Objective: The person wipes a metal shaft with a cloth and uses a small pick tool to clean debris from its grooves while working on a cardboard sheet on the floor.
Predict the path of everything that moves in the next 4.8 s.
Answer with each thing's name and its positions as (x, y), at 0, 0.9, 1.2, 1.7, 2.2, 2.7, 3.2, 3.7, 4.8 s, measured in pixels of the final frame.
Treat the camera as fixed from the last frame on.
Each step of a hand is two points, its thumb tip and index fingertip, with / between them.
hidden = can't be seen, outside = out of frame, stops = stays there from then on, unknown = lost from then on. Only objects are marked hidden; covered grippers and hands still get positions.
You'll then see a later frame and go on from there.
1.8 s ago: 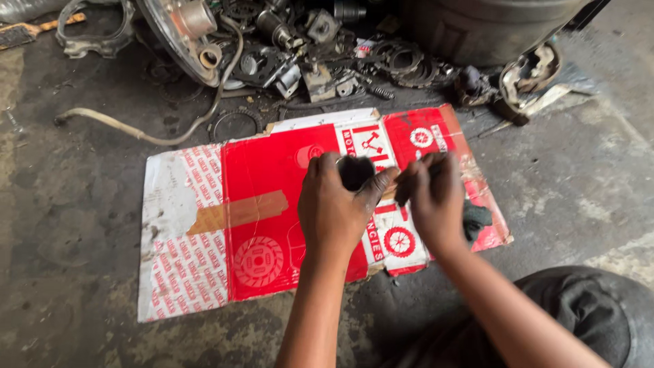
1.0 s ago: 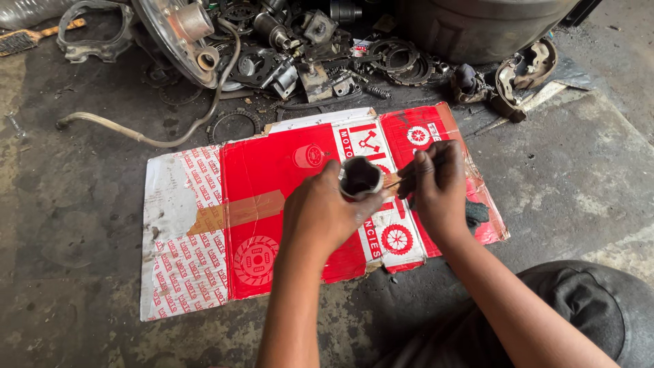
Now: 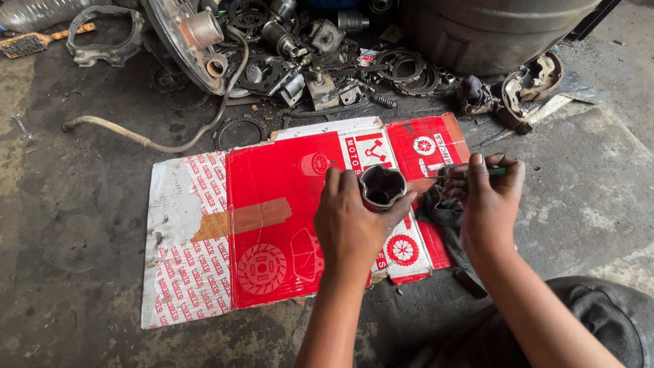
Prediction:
metal shaft with lobed cup housing: (382, 189) (395, 194) (405, 200) (396, 194) (411, 205) (418, 215) (415, 219) (414, 210) (406, 201)
dark cloth rag: (446, 217) (440, 215) (429, 189) (424, 211) (425, 205) (439, 227) (440, 234) (445, 236) (427, 218)
left hand: (415, 195)/(360, 189) (423, 206)/(382, 179) (427, 220)/(393, 181) (417, 213)/(389, 179) (437, 226)/(402, 184) (439, 241)/(412, 189) (438, 248)/(411, 193) (438, 244)/(408, 187) (418, 217)/(403, 180)
right hand: (478, 157)/(486, 159) (432, 182)/(439, 178) (430, 180)/(430, 170) (432, 193)/(424, 177) (417, 177)/(422, 184) (426, 188)/(435, 196) (427, 189)/(435, 208) (457, 202)/(439, 196) (422, 223)/(429, 184)

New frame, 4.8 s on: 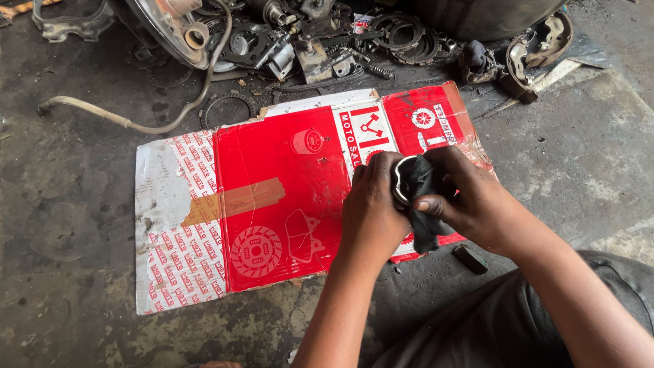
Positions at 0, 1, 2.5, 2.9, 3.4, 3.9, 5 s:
metal shaft with lobed cup housing: (404, 184) (420, 170) (397, 180) (396, 184) (417, 204) (394, 190) (398, 178)
dark cloth rag: (425, 202) (423, 213) (414, 180) (422, 165) (444, 192) (416, 183) (497, 189)
left hand: (417, 200)/(401, 162) (399, 191)/(414, 164) (421, 201)/(396, 157) (407, 201)/(396, 161) (421, 218)/(415, 183) (417, 209)/(398, 164) (423, 201)/(386, 156)
right hand: (421, 207)/(428, 165) (451, 150)/(449, 170) (439, 209)/(430, 168) (420, 210)/(415, 189) (431, 229)/(411, 150) (427, 220)/(428, 149) (552, 145)/(537, 144)

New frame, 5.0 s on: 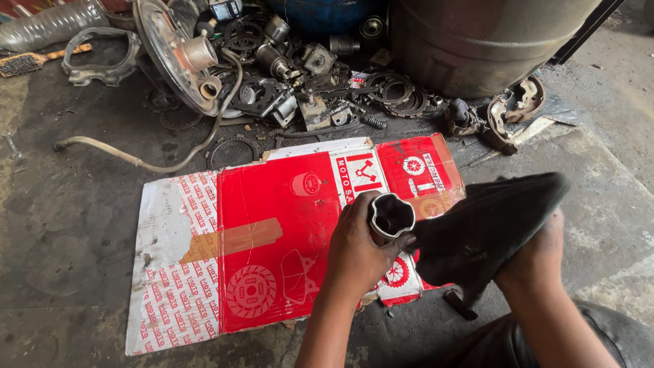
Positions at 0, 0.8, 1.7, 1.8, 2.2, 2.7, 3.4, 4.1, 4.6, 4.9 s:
metal shaft with lobed cup housing: (390, 218) (401, 252) (393, 248) (392, 247) (389, 242) (387, 240) (387, 231) (382, 226) (392, 236) (391, 240)
dark cloth rag: (482, 230) (420, 268) (415, 274) (415, 276) (413, 277) (411, 276) (406, 242) (436, 216) (402, 219) (398, 231)
left hand: (414, 240)/(380, 197) (407, 274)/(425, 243) (396, 263)/(407, 234) (394, 261)/(406, 231) (391, 259)/(405, 231) (387, 256)/(401, 228) (381, 244)/(382, 204) (391, 242)/(376, 201) (388, 251)/(403, 219) (378, 255)/(391, 213)
right hand: (527, 192)/(515, 191) (425, 251)/(422, 241) (401, 240)/(405, 230) (400, 240)/(403, 234) (398, 245)/(397, 230) (397, 246)/(391, 247) (412, 232)/(397, 219) (468, 198)/(435, 199) (398, 250)/(400, 235) (397, 247)/(389, 224)

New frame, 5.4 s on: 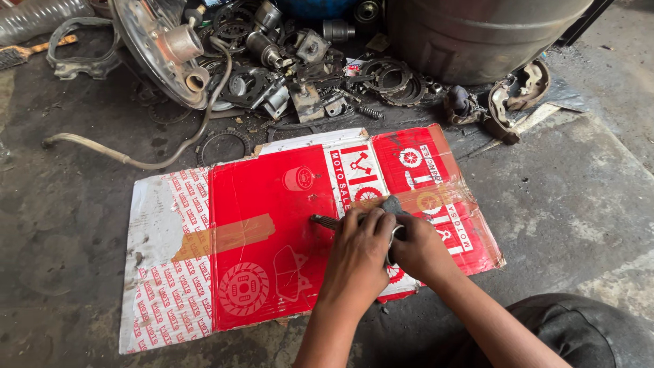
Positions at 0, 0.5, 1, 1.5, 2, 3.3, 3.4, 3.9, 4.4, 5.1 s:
metal shaft with lobed cup housing: (380, 236) (379, 230) (375, 229) (380, 243) (376, 240) (347, 234) (350, 233) (343, 239) (343, 239) (334, 223)
dark cloth rag: (394, 213) (390, 208) (394, 227) (402, 226) (384, 209) (398, 220) (398, 224) (398, 252) (398, 235) (420, 219)
left hand: (376, 254)/(389, 222) (382, 253)/(395, 220) (370, 248)/(372, 202) (380, 260)/(392, 225) (375, 259)/(392, 231) (332, 244)/(346, 204) (339, 249)/(346, 196) (252, 192)/(324, 155) (338, 223)/(322, 188) (327, 244)/(319, 225)
right hand: (387, 238)/(386, 228) (381, 229)/(389, 219) (396, 228)/(385, 212) (392, 244)/(393, 220) (383, 240)/(387, 213) (429, 227)/(406, 207) (421, 224)/(403, 201) (418, 203)/(409, 217) (415, 228)/(413, 223) (431, 206)/(421, 197)

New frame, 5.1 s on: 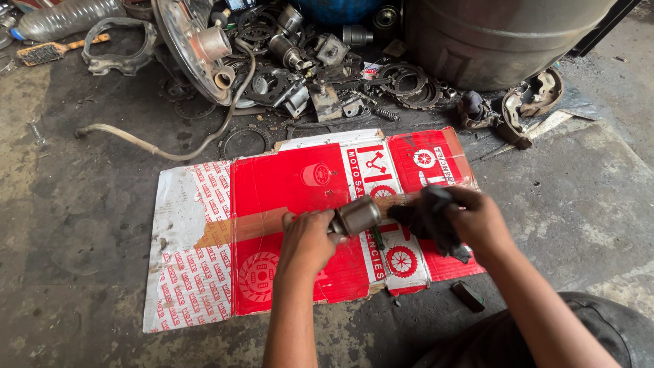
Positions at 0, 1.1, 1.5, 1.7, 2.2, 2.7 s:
metal shaft with lobed cup housing: (353, 219) (384, 230) (375, 239) (377, 237) (375, 235) (384, 229)
dark cloth rag: (434, 220) (427, 227) (388, 219) (398, 236) (392, 211) (418, 248)
left hand: (344, 240)/(336, 222) (384, 251)/(362, 240) (378, 249)/(364, 246) (387, 248)/(367, 240) (387, 244)/(367, 236) (375, 233)/(371, 233)
right hand: (446, 207)/(436, 198) (434, 192)/(439, 204) (387, 231)/(389, 222) (389, 218)/(387, 212) (398, 242)/(377, 211) (403, 218)/(387, 205)

